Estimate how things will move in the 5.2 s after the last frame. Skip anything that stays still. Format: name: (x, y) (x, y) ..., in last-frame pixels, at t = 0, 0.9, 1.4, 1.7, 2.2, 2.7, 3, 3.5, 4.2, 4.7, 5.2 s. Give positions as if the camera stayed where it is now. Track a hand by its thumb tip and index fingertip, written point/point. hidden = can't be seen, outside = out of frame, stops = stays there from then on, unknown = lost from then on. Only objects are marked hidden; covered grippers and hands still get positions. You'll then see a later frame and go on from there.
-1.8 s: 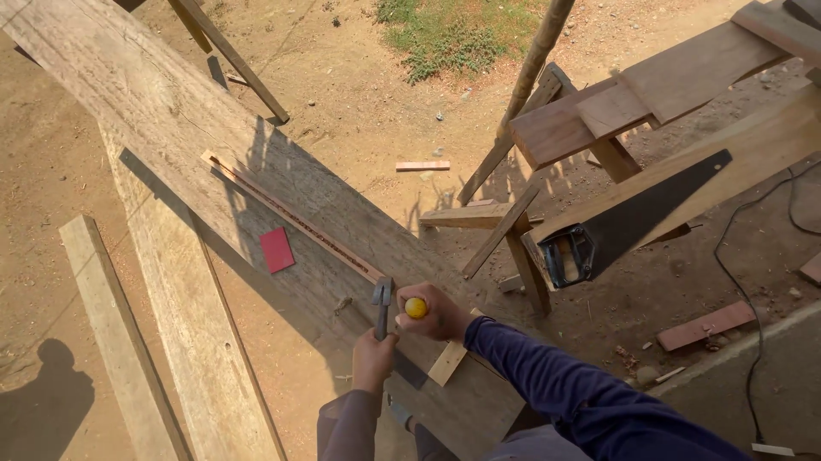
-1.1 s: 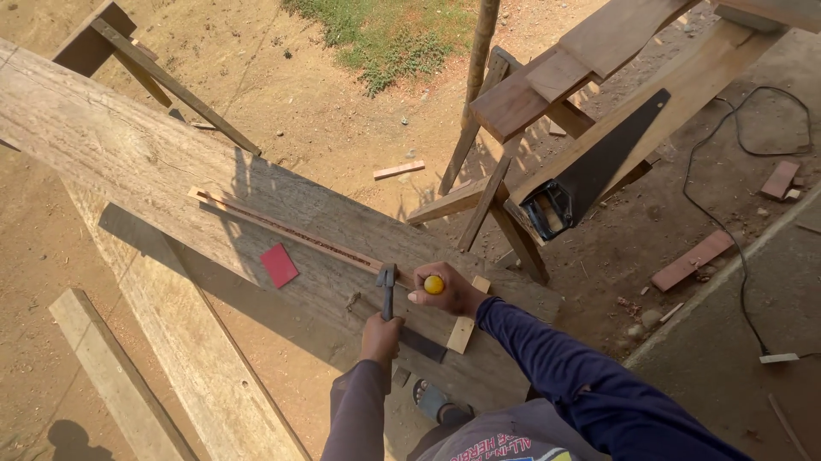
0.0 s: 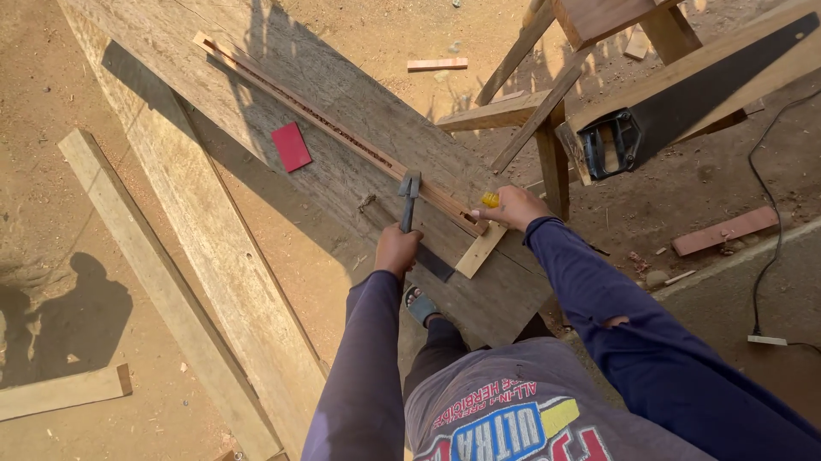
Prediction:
yellow-handled chisel: (489, 204) (436, 158) (438, 155) (436, 157) (434, 157) (434, 155) (433, 156) (432, 157) (427, 159) (432, 165) (436, 166)
right hand: (470, 216)/(502, 210) (411, 160)/(426, 166) (412, 159)/(429, 165) (410, 160)/(425, 166) (408, 161)/(423, 168) (408, 158)/(423, 165) (407, 158)/(421, 165) (406, 160)/(422, 167) (403, 164)/(421, 167) (408, 170)/(426, 173) (411, 170)/(427, 174)

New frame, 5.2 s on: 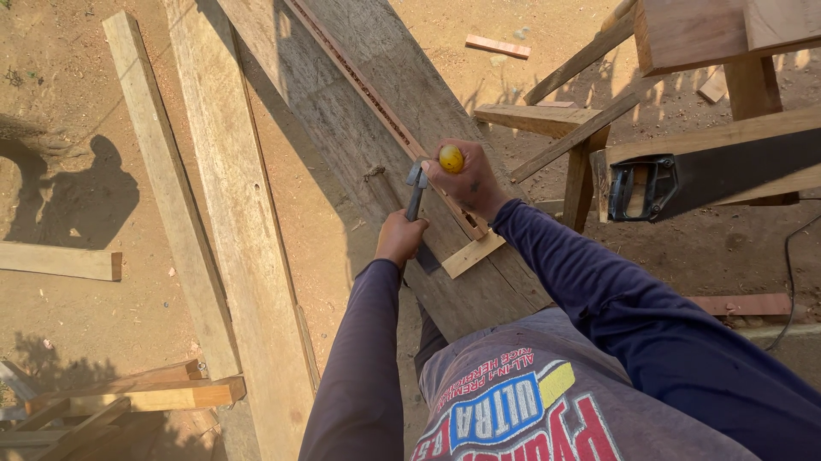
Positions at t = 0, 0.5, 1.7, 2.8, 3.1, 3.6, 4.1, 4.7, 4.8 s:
steel claw hammer with dark handle: (416, 192) (416, 192) (359, 179) (393, 188) (410, 175) (408, 175) stops
yellow-handled chisel: (453, 166) (451, 165) (421, 168) hidden hidden hidden hidden hidden hidden
left hand: (427, 220)/(419, 227) (426, 220)/(419, 227) (372, 211)/(355, 228) (383, 222)/(362, 232) (388, 216)/(372, 215) stops
right hand: (426, 163)/(441, 172) (425, 164)/(439, 173) (404, 173)/(421, 179) (397, 181)/(400, 176) (410, 179)/(414, 170) (407, 180)/(417, 176) (409, 177)/(418, 172) stops

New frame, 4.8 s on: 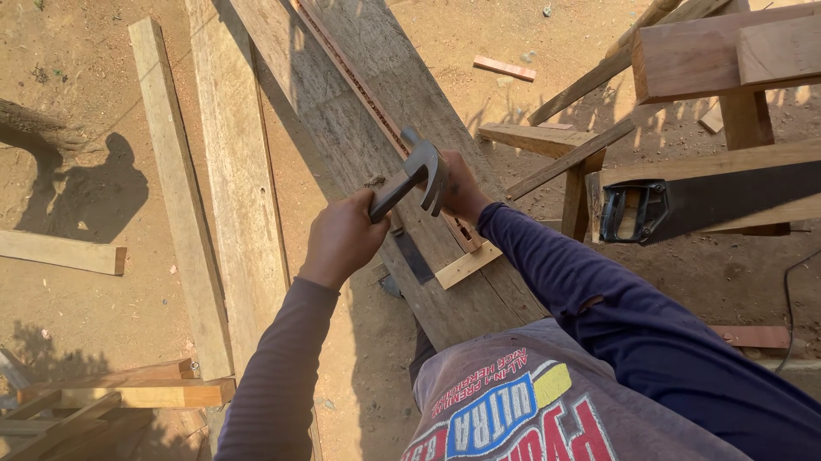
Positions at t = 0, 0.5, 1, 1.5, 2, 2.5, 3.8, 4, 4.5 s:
steel claw hammer with dark handle: (407, 181) (407, 181) (407, 183) (408, 180) (406, 181) (408, 178) (408, 170) (398, 158) (407, 161)
left hand: (387, 216)/(377, 214) (386, 218)/(376, 215) (386, 221)/(377, 214) (384, 219)/(376, 213) (385, 219)/(376, 213) (387, 215)/(378, 211) (384, 206)/(375, 205) (375, 193)/(364, 191) (382, 200)/(373, 198)

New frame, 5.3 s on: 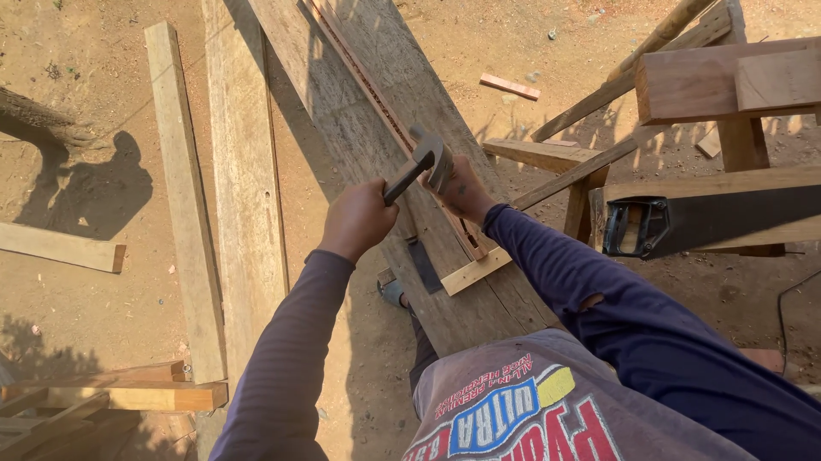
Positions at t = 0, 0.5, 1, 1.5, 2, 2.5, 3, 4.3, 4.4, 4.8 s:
steel claw hammer with dark handle: (416, 170) (407, 194) (409, 237) (407, 265) (408, 269) (410, 267) (411, 263) (428, 182) (423, 168) (427, 172)
yellow-handled chisel: (465, 195) (483, 214) (478, 183) (469, 182) (467, 181) (466, 180) (464, 180) (448, 186) (444, 178) (446, 179)
left hand: (393, 207)/(386, 205) (402, 227)/(394, 228) (417, 268)/(409, 272) (417, 294)/(412, 300) (417, 299)/(414, 300) (420, 298)/(415, 304) (420, 295)/(414, 300) (402, 216)/(392, 212) (402, 207)/(390, 204) (403, 209)/(394, 204)
right hand: (420, 175)/(435, 183) (460, 222)/(476, 227) (453, 182)/(468, 191) (446, 181)/(461, 191) (442, 181)/(457, 190) (443, 179)/(456, 188) (441, 179)/(453, 188) (426, 190)/(436, 184) (429, 185)/(442, 177) (431, 187)/(440, 168)

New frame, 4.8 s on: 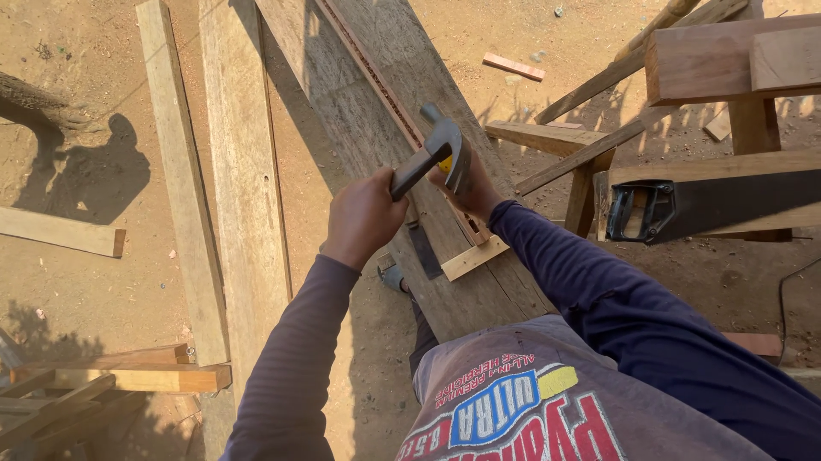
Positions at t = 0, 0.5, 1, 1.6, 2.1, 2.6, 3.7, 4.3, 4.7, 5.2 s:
steel claw hammer with dark handle: (426, 159) (406, 172) (414, 236) (415, 298) (417, 303) (416, 303) (396, 223) (419, 149) (450, 139) (432, 147)
yellow-handled chisel: (445, 166) (487, 194) (487, 186) (475, 159) (451, 148) (446, 149) (442, 155) (438, 156) (466, 153) (445, 157)
left hand: (401, 197)/(392, 193) (404, 208)/(394, 215) (430, 265)/(424, 269) (429, 326)/(425, 330) (431, 329)/(426, 337) (430, 329)/(425, 334) (407, 252)/(397, 263) (400, 187)/(389, 185) (424, 178)/(418, 175) (413, 187)/(404, 183)
right hand: (430, 174)/(440, 155) (459, 196)/(480, 201) (468, 196)/(493, 197) (441, 163)/(466, 172) (418, 136)/(437, 146) (416, 142)/(433, 148) (416, 154)/(435, 165) (426, 166)/(439, 142) (447, 152)/(451, 153) (435, 161)/(452, 140)

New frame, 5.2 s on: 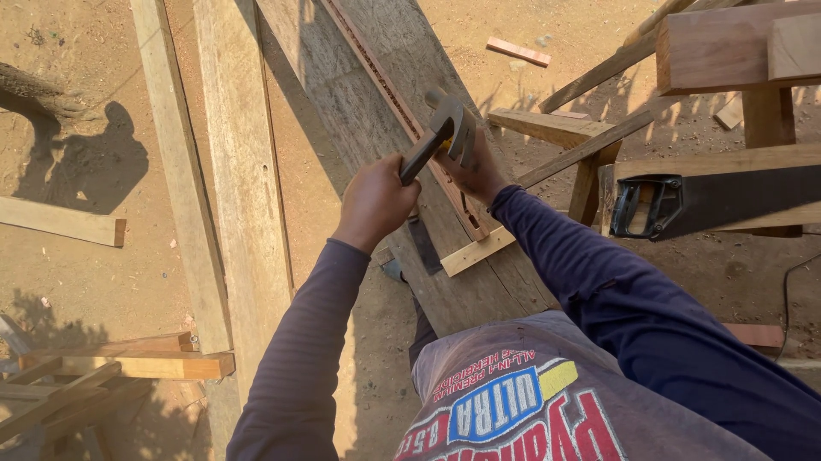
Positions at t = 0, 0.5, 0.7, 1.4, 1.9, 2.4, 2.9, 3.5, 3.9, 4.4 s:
steel claw hammer with dark handle: (434, 141) (424, 144) (408, 107) (405, 119) (415, 144) (409, 207) (422, 259) (424, 271) stops
yellow-handled chisel: (446, 150) (443, 151) (455, 151) (448, 150) (438, 153) (498, 179) (473, 162) stops
left hand: (413, 182)/(404, 178) (404, 181)/(395, 181) (393, 153)/(376, 156) (393, 164)/(380, 166) (388, 182)/(379, 180) (415, 238)/(406, 237) (431, 286)/(422, 290) (432, 301)/(423, 308) stops
right hand: (436, 154)/(454, 133) (431, 158)/(446, 137) (427, 157)/(442, 159) (419, 155)/(433, 161) (422, 151)/(434, 155) (471, 186)/(483, 191) (447, 165)/(464, 172) (440, 164)/(459, 172) (442, 159)/(459, 169) (441, 156)/(459, 167)

